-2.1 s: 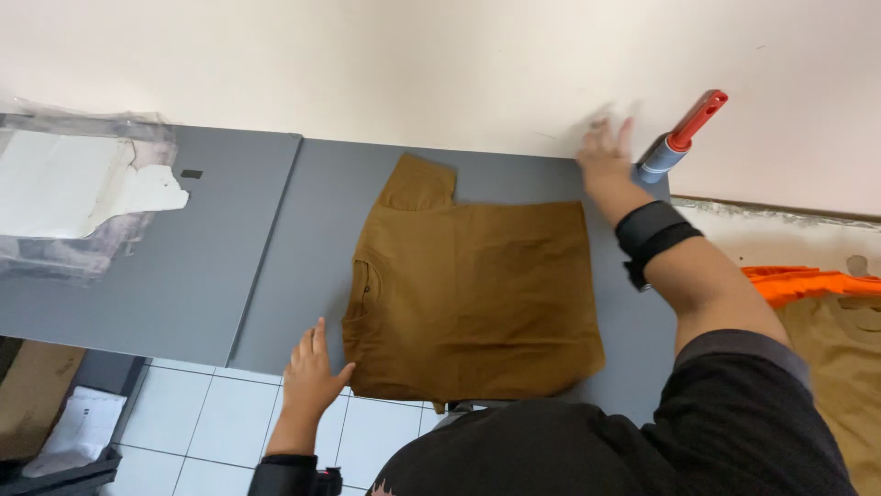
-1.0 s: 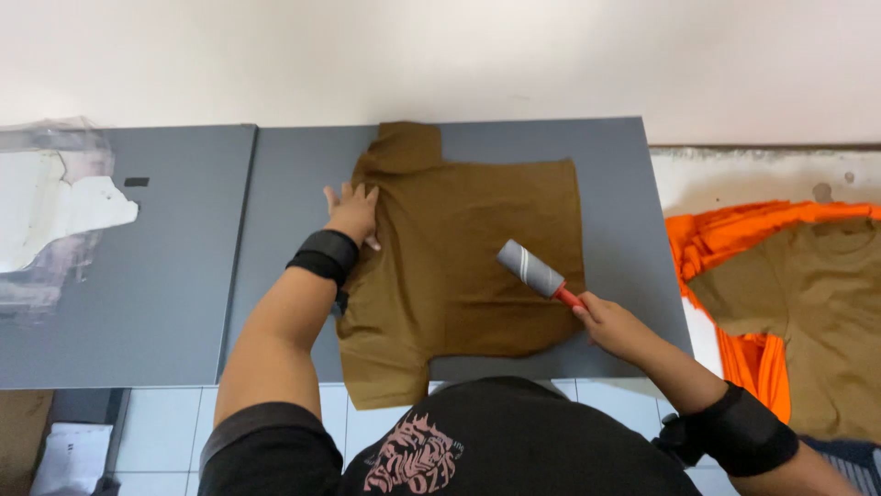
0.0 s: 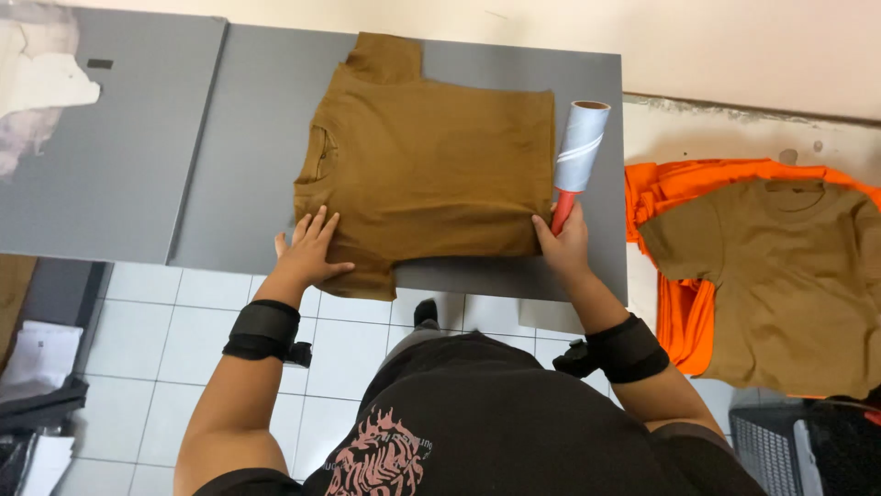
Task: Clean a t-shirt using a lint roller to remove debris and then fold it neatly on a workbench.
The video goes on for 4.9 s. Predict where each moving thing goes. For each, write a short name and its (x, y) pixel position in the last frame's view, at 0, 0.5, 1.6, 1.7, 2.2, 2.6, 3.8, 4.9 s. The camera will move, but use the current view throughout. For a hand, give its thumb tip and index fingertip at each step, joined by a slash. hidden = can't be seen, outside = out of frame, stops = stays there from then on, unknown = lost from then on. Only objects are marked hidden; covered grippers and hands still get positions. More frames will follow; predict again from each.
brown t-shirt: (429, 171) (428, 196) stops
lint roller with red handle: (574, 168) (543, 217) (485, 257) (463, 264) (465, 259) (534, 249) (463, 244) (397, 226)
left hand: (352, 273)/(336, 217) (343, 281)/(328, 224) (351, 287)/(334, 220) (351, 289)/(335, 222) (351, 287)/(335, 222) (349, 285)/(333, 219) (352, 281)/(328, 215) (335, 281)/(311, 215)
right hand: (535, 219)/(556, 208) (549, 258)/(563, 244) (487, 297)/(490, 297) (469, 306)/(473, 302) (479, 297)/(482, 295) (525, 285)/(529, 288) (470, 279)/(476, 277) (419, 262)/(420, 240)

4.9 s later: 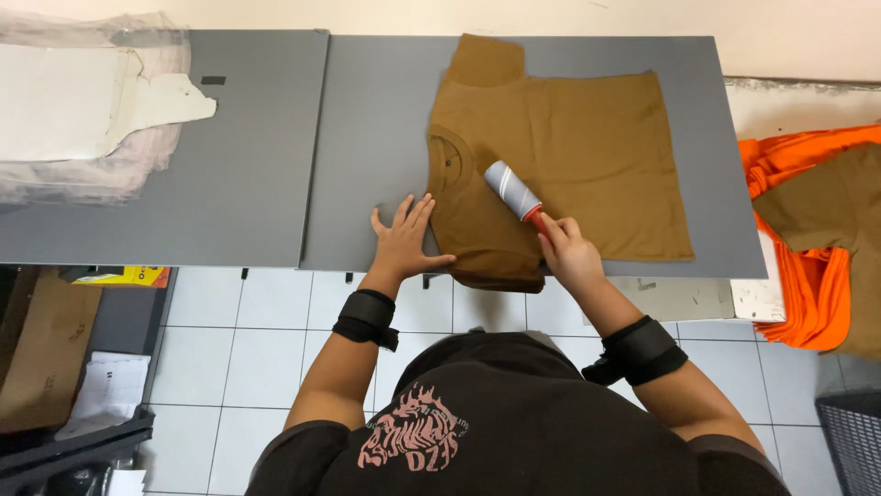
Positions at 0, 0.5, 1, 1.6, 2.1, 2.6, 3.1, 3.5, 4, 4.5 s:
lint roller with red handle: (523, 201) (506, 210) (496, 212) (464, 252) (541, 186) (527, 191) (671, 171) (570, 241) (634, 216) (633, 208)
right hand: (542, 238)/(544, 215) (527, 242)/(528, 229) (519, 246)/(516, 229) (500, 269)/(496, 265) (553, 221)/(554, 205) (542, 226)/(544, 211) (659, 205)/(685, 188) (595, 278)/(601, 253) (626, 262)/(633, 239) (632, 254)/(642, 228)

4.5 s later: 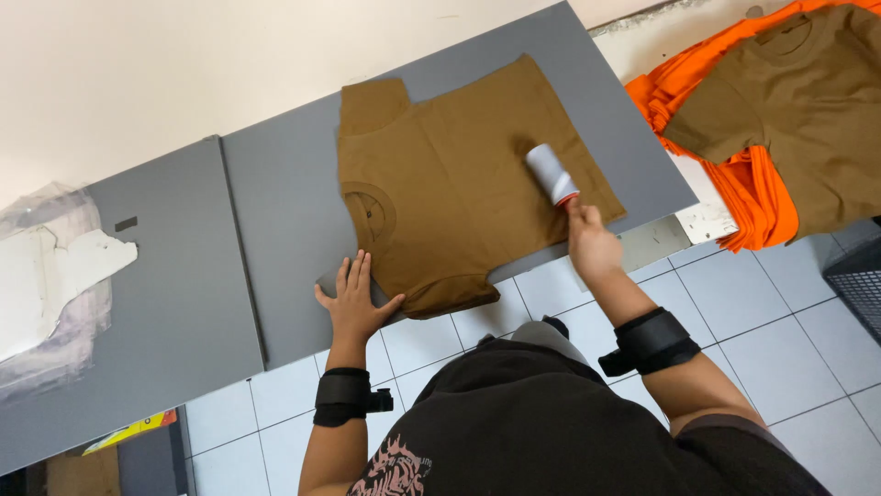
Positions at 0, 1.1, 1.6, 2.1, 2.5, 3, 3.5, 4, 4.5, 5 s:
lint roller with red handle: (559, 185) (648, 186) (560, 220) (583, 206) (641, 181) (485, 226) (611, 153) (559, 155) (576, 145) (479, 200)
right hand: (575, 226)/(574, 200) (651, 232)/(650, 213) (578, 259)/(573, 246) (603, 245)/(597, 228) (638, 223)/(637, 205) (515, 256)/(501, 242) (614, 189)/(613, 173) (569, 192)/(566, 179) (582, 182)/(580, 164) (508, 230)/(498, 217)

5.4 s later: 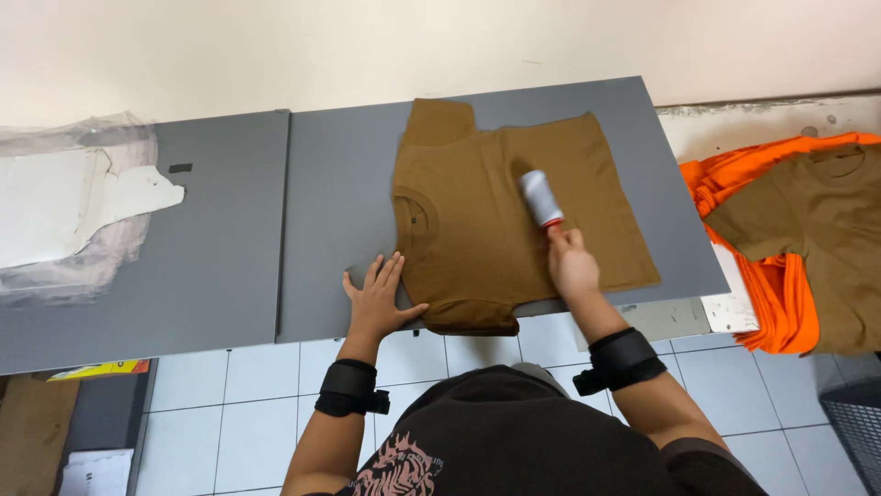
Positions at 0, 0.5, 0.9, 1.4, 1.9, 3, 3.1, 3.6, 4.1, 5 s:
brown t-shirt: (515, 218) (515, 218) (515, 218) (515, 218) (532, 235) stops
lint roller with red handle: (545, 211) (570, 196) (580, 196) (562, 195) (629, 208) (569, 201) (542, 208) (517, 213) (619, 176) (698, 169)
left hand: (426, 309)/(399, 258) (422, 297)/(384, 255) (426, 305)/(410, 269) (422, 308)/(409, 282) (430, 310)/(423, 286) (426, 310)/(418, 268) stops
right hand: (552, 245)/(550, 231) (575, 230)/(574, 217) (581, 235)/(582, 218) (573, 229)/(569, 216) (627, 248)/(633, 228) (576, 240)/(573, 223) (556, 249)/(548, 231) (538, 252)/(528, 235) (620, 209)/(622, 193) (698, 196)/(705, 189)

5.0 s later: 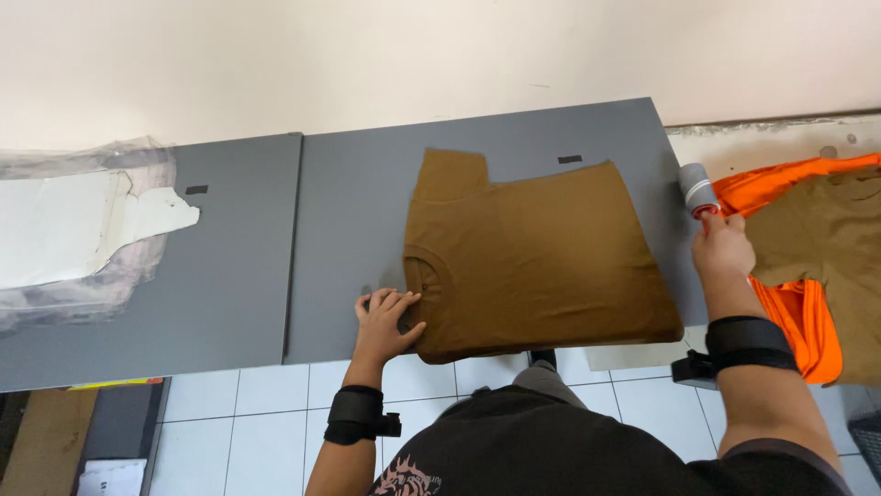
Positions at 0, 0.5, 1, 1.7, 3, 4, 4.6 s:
brown t-shirt: (529, 265) (529, 265) (529, 265) (527, 269) (513, 187) (513, 220) (526, 225)
lint roller with red handle: (701, 198) (664, 122) (659, 90) (666, 68) stops
left hand: (423, 326)/(417, 298) (419, 314)/(395, 279) (412, 324)/(387, 293) (407, 243)/(390, 238) (431, 268)/(423, 261) (439, 360)/(433, 355) (442, 306)/(433, 276)
right hand: (700, 226)/(707, 219) (699, 123)/(694, 117) (658, 65)/(665, 57) (613, 180)/(599, 161) (644, 252)/(639, 243) (617, 283)/(614, 263) (647, 264)/(651, 263)

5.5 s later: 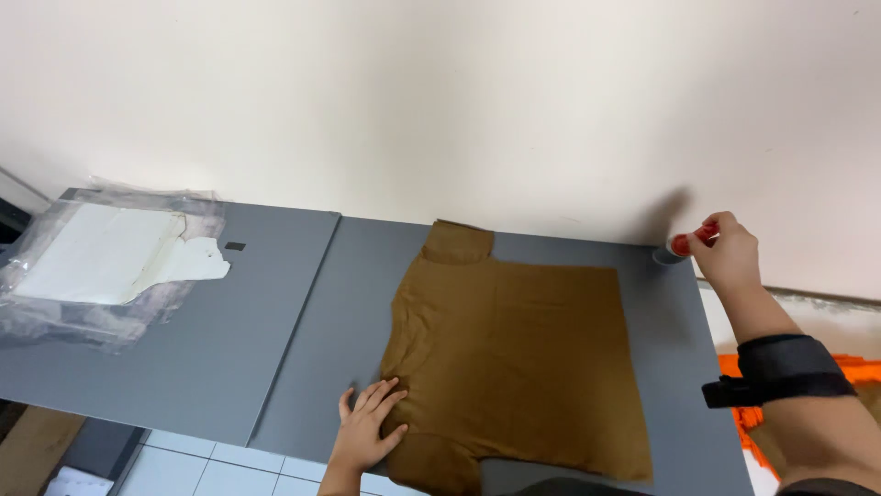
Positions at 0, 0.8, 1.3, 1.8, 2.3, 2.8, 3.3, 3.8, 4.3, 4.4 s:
lint roller with red handle: (684, 244) (527, 449) (532, 439) (627, 451) (640, 450) (638, 443) (631, 441) (620, 436) (591, 438) (622, 437)
right hand: (690, 237)/(709, 225) outside (541, 485)/(548, 456) (621, 491)/(636, 468) (636, 487)/(650, 477) (639, 483)/(646, 475) (633, 482)/(642, 465) (623, 478)/(631, 462) (598, 479)/(604, 462) (624, 476)/(632, 461)

